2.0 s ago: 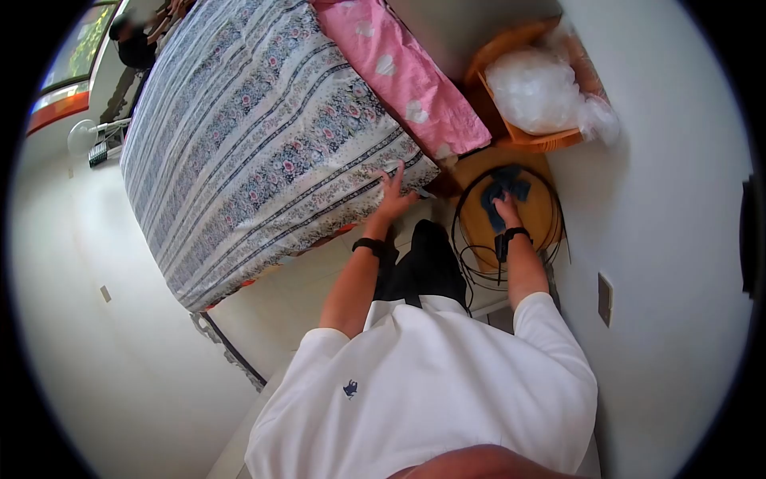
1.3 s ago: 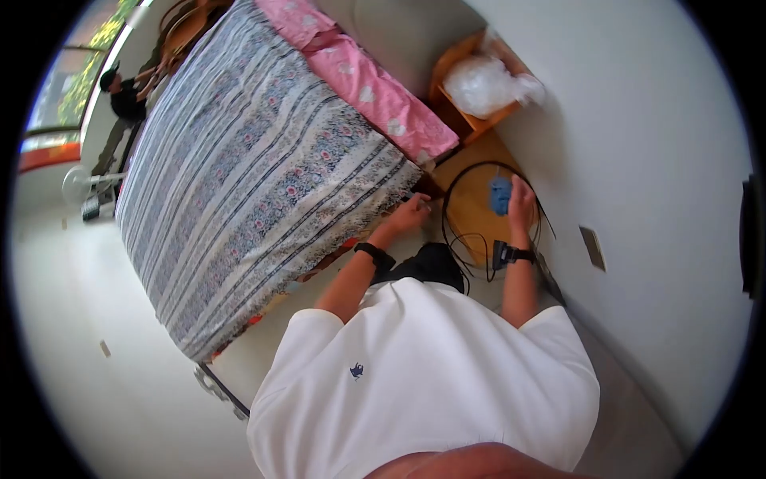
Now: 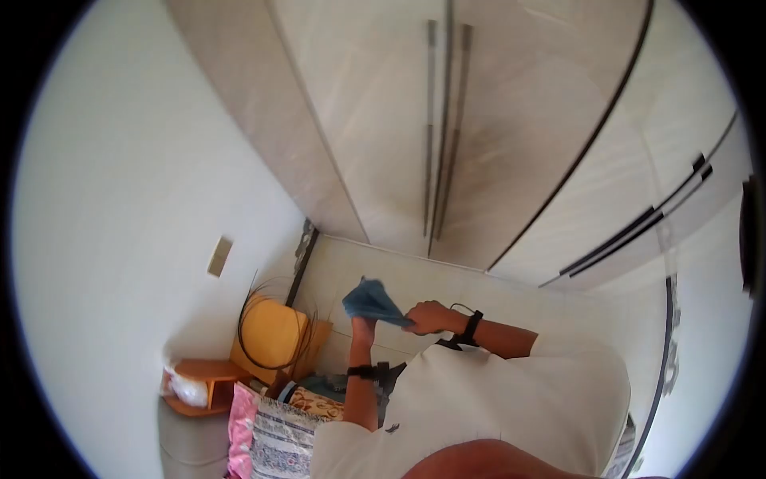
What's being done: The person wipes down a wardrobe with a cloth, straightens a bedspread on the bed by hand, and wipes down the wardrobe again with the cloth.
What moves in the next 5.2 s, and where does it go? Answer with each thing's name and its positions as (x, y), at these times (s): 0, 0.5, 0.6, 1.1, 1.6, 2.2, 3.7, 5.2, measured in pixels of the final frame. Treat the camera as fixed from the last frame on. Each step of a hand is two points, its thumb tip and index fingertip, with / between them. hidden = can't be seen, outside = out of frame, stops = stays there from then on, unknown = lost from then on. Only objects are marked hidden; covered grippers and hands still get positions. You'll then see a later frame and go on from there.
blue cloth: (372, 303) (465, 197) (465, 172) (457, 19) (445, 56) (440, 122) (453, 135) (582, 166)
left hand: (355, 293)/(370, 283) (453, 179)/(436, 160) (447, 146)/(429, 129) (461, 30)/(460, 1) (453, 64)/(445, 44) (434, 127)/(431, 111) (451, 149)/(447, 141) (586, 199)/(583, 194)
right hand: (406, 326)/(413, 319) (494, 226)/(485, 241) (505, 192)/(488, 205) (474, 35)/(478, 22) (462, 66)/(469, 61) (453, 121)/(458, 118) (464, 136)/(470, 125) (585, 172)/(591, 167)

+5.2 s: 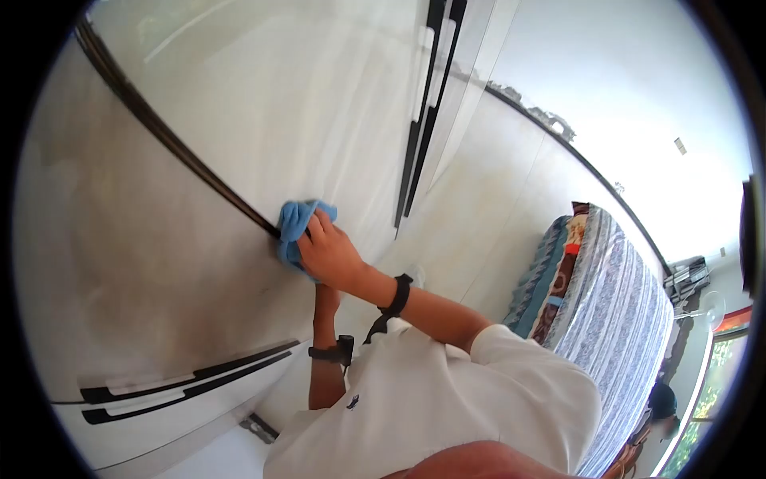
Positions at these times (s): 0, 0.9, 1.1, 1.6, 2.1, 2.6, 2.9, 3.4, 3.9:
blue cloth: (297, 230) (389, 88) (403, 69) (405, 74) (393, 120) (418, 132) (441, 137) (446, 26) (444, 49)
left hand: (341, 251)/(333, 239) (363, 143)/(375, 142) (375, 135)/(391, 148) (392, 145)/(408, 155) (383, 134)/(384, 117) (430, 139)/(418, 126) (452, 143)/(432, 125) (469, 76)/(443, 45) (462, 104)/(445, 76)
right hand: (307, 242)/(305, 226) (404, 74)/(429, 52) (428, 11)/outside (442, 27)/(449, 13) (426, 107)/(434, 98) (423, 138)/(430, 125) (434, 138)/(439, 121) (456, 18)/outside (458, 37)/(464, 22)

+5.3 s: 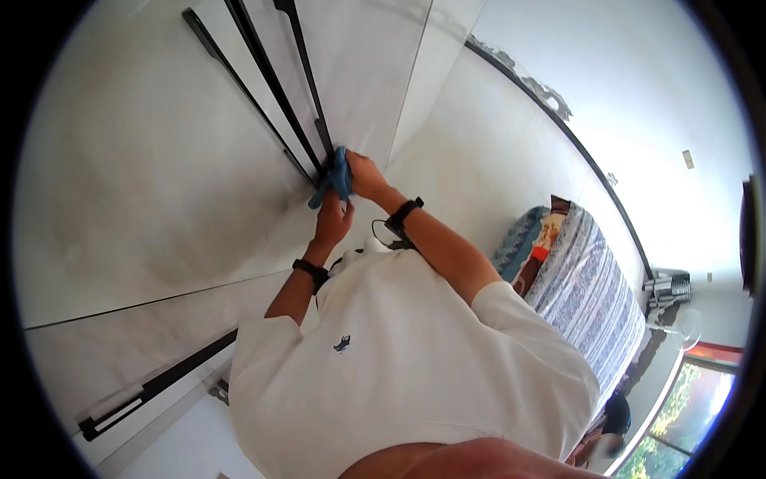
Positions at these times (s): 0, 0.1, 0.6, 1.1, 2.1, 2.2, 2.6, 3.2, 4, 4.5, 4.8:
blue cloth: (336, 177) (334, 174) (322, 149) (305, 148) (272, 106) (290, 133) (282, 35) outside outside outside outside
left hand: (350, 192)/(342, 173) (351, 194)/(342, 175) (335, 177)/(328, 165) (281, 172)/(286, 165) (288, 121)/(266, 100) (300, 147)/(283, 132) (308, 45)/(284, 20) outside outside (486, 6)/outside (490, 2)/outside
right hand: (342, 166)/(342, 153) (338, 165)/(339, 152) (330, 138)/(331, 122) (323, 132)/(330, 115) (302, 97)/(314, 79) (310, 117)/(321, 101) (320, 48)/(324, 28) (467, 13)/(455, 1) outside outside outside

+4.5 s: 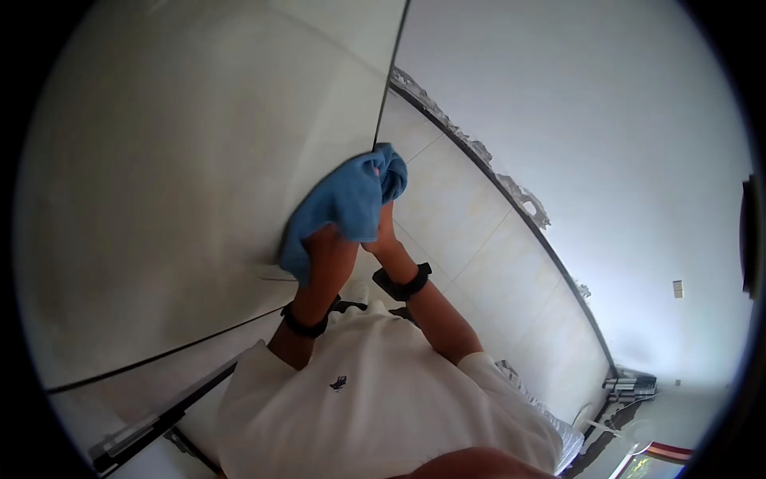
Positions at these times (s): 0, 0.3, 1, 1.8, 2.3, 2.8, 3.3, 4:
blue cloth: (345, 201) (348, 195) (357, 144) (345, 139) (339, 115) outside (331, 106) (257, 2)
left hand: (351, 228)/(350, 203) (364, 213)/(354, 194) (368, 161)/(334, 154) (365, 140)/(344, 117) (359, 143)/(353, 160) unknown
right hand: (343, 214)/(360, 170) (358, 200)/(354, 176) (420, 160)/(399, 146) (382, 127)/(395, 130) (355, 92)/(343, 92) (309, 18)/(313, 3) (369, 118)/(369, 139) (296, 12)/(239, 15)

